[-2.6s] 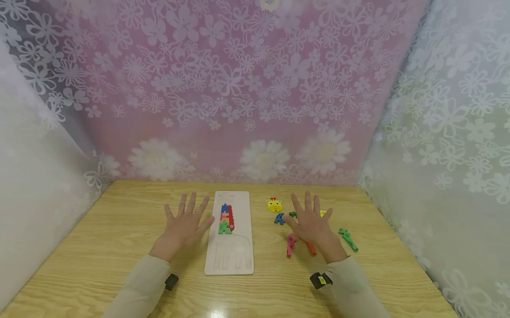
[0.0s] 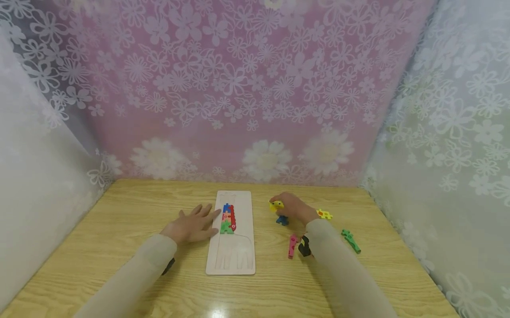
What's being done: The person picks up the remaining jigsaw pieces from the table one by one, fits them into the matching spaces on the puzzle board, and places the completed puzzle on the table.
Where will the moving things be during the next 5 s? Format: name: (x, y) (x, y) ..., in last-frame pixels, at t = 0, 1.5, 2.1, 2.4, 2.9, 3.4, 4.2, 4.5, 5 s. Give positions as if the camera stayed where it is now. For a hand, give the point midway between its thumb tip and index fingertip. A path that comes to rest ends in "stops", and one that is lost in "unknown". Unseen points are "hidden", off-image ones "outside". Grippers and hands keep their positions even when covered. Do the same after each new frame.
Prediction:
yellow giraffe head puzzle piece: (277, 206) (263, 195) (253, 193) (248, 194) (241, 194) (232, 194) (227, 196) stops
right hand: (278, 207) (267, 198) (258, 197) (253, 197) (246, 197) (236, 197) (231, 198) stops

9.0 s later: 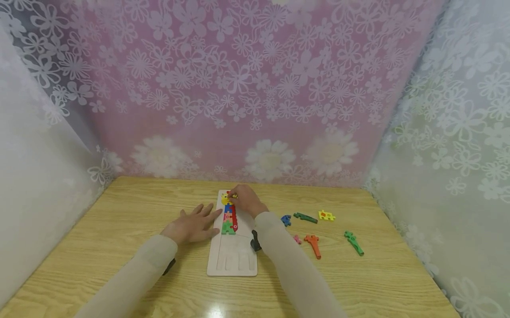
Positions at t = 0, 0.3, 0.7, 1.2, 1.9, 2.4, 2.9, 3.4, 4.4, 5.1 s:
right hand: (234, 198) (236, 196) (237, 199) (239, 199) (244, 200) (245, 203) (242, 209) (240, 209) (272, 205) (289, 214)

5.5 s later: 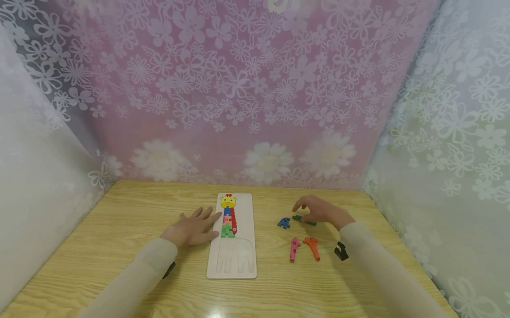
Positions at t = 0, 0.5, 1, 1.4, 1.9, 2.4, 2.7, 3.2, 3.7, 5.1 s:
yellow spotted body puzzle piece: (324, 217) (324, 217) (322, 217) (315, 210) (284, 216) (264, 221) (255, 223) (242, 229) (235, 231) (228, 235)
right hand: (302, 215) (318, 216) (322, 218) (311, 212) (281, 218) (263, 223) (254, 226) (241, 231) (234, 232) (229, 237)

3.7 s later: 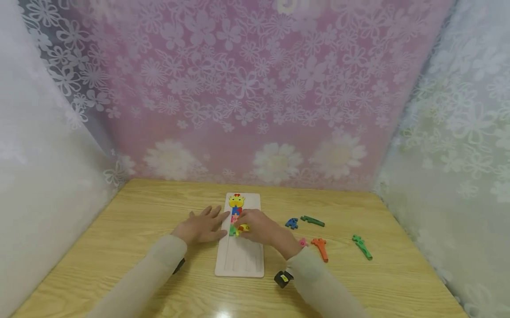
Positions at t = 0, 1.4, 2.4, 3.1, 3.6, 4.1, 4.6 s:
yellow spotted body puzzle piece: (243, 230) (237, 233) (234, 236) stops

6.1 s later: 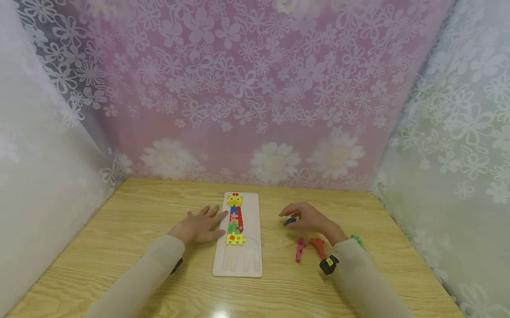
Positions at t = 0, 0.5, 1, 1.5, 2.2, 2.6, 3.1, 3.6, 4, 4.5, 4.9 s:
blue puzzle piece: (290, 222) (290, 223) (287, 220) (284, 219) (278, 222) (275, 225) (270, 228) (266, 231) (258, 234) (254, 235) (251, 237)
right hand: (288, 220) (294, 224) (290, 222) (286, 220) (281, 224) (277, 227) (273, 229) (268, 232) (260, 236) (256, 236) (252, 238)

